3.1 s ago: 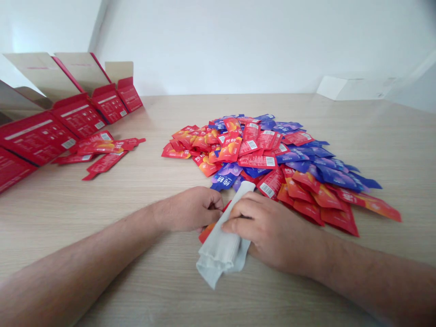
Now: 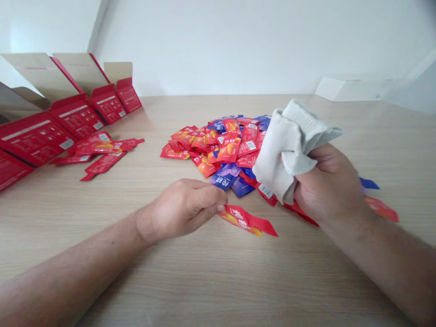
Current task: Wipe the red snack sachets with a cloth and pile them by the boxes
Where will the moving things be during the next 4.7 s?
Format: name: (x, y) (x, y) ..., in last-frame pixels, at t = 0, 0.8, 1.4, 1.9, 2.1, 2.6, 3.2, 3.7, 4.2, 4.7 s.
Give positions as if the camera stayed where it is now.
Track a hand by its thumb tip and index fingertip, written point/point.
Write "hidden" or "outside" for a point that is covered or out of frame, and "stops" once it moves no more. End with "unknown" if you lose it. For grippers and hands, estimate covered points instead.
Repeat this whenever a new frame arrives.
white cloth: (287, 150) (242, 212) (225, 227) (222, 249) (226, 225) (222, 254) (222, 251) (225, 232) (222, 248) (225, 230)
red snack sachet: (245, 221) (207, 233) (213, 216) (209, 228) (209, 223) (209, 228) (209, 228) (211, 221) (209, 227) (212, 219)
left hand: (219, 206)/(220, 212) (221, 216)/(225, 208) (217, 211)/(218, 216) (216, 210)/(220, 217) (215, 210)/(218, 218) (216, 210)/(219, 217) (217, 210)/(219, 217) (216, 211)/(219, 216) (217, 210)/(220, 214) (218, 207)/(220, 211)
right hand: (280, 153)/(278, 138) (253, 204)/(240, 193) (235, 223)/(226, 221) (232, 239)/(223, 236) (235, 224)/(226, 222) (231, 245)/(222, 241) (233, 241)/(224, 239) (234, 231)/(227, 229) (232, 237)/(223, 236) (236, 227)/(225, 225)

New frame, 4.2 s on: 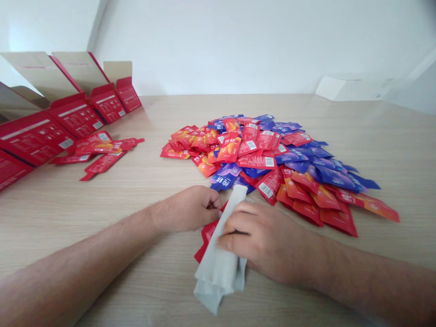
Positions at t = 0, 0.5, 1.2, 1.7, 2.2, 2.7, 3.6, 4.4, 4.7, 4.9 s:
white cloth: (221, 256) (223, 238) (224, 234) (221, 248) (223, 237) (221, 249) (222, 237) (221, 247) (221, 250) (224, 231)
red snack sachet: (208, 233) (211, 226) (212, 223) (210, 230) (211, 223) (209, 229) (210, 225) (209, 229) (208, 230) (211, 223)
right hand: (230, 245)/(222, 243) (234, 235)/(224, 233) (235, 234)/(225, 230) (232, 240)/(222, 238) (234, 236)/(224, 233) (232, 242)/(222, 239) (235, 234)/(225, 232) (231, 240)/(222, 237) (231, 242)/(222, 239) (236, 229)/(226, 227)

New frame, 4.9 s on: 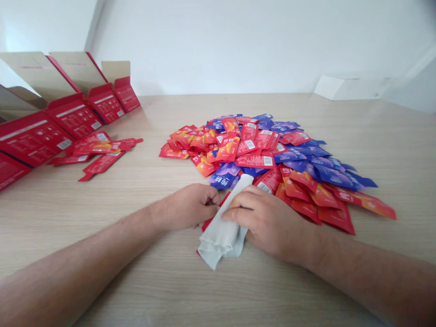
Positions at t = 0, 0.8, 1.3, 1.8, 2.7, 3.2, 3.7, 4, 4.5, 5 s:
white cloth: (223, 228) (221, 240) (222, 232) (221, 236) (223, 231) (223, 232) (222, 241) (221, 247) (223, 232) (220, 243)
right hand: (236, 225)/(225, 224) (233, 233)/(222, 231) (235, 230)/(223, 228) (234, 232)/(223, 229) (236, 228)/(224, 225) (237, 229)/(223, 227) (233, 237)/(222, 233) (234, 241)/(222, 238) (236, 231)/(222, 227) (233, 237)/(221, 234)

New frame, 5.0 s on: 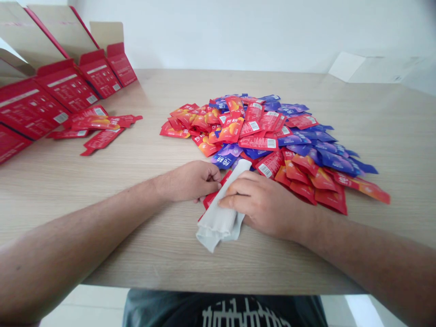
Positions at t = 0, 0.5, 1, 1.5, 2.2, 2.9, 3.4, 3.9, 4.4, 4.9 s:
white cloth: (221, 212) (223, 199) (220, 214) (223, 201) (224, 197) (211, 206) (212, 208) (215, 207) stops
red snack sachet: (211, 198) (211, 193) (210, 199) (212, 193) (217, 185) (114, 113) (74, 120) (74, 143) stops
red snack sachet: (175, 131) (175, 131) (175, 131) (175, 131) (175, 131) (175, 131) (175, 131) (175, 131) (175, 131) (178, 140)
left hand: (219, 189)/(217, 192) (219, 189)/(218, 191) (219, 189)/(217, 191) (218, 189)/(218, 191) (220, 182)/(220, 185) (96, 105)/(96, 108) (81, 105)/(78, 102) (149, 122)/(150, 117) (161, 131)/(152, 117) (166, 137)/(162, 129)
right hand: (234, 208)/(222, 205) (237, 202)/(223, 199) (234, 208)/(222, 205) (236, 202)/(223, 199) (238, 196)/(224, 192) (231, 196)/(209, 196) (232, 199)/(209, 199) (232, 199)/(214, 198) stops

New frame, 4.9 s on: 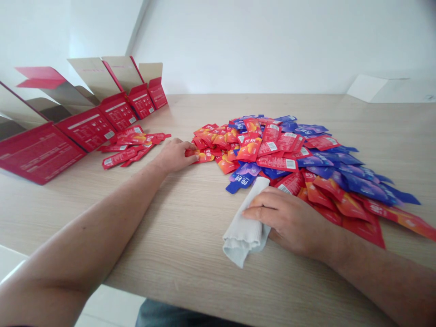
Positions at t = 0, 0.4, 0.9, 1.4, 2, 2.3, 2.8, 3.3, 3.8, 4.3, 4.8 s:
white cloth: (245, 225) (246, 225) (259, 223) (243, 230) (250, 226) (251, 223) (251, 226) (252, 222) (252, 227) (252, 219) (251, 227)
red snack sachet: (201, 156) (205, 169) (228, 200) (233, 212) stops
left hand: (197, 157)/(194, 149) (204, 168)/(197, 166) (228, 192)/(219, 192) (244, 203)/(238, 207) (247, 201)/(243, 207) stops
right hand: (258, 220)/(244, 218) (259, 221)/(245, 218) (273, 217)/(258, 202) (255, 221)/(246, 217) (262, 220)/(253, 217) stops

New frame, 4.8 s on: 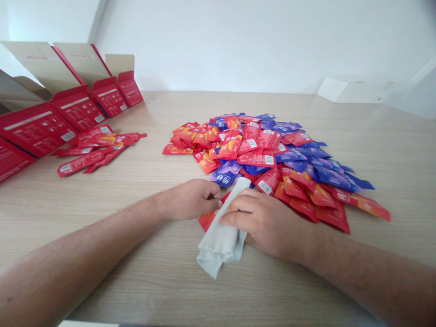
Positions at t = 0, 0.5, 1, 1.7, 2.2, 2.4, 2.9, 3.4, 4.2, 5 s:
white cloth: (222, 233) (223, 223) (221, 238) (220, 237) (224, 222) (221, 238) (224, 222) (220, 234) (221, 235) (221, 229)

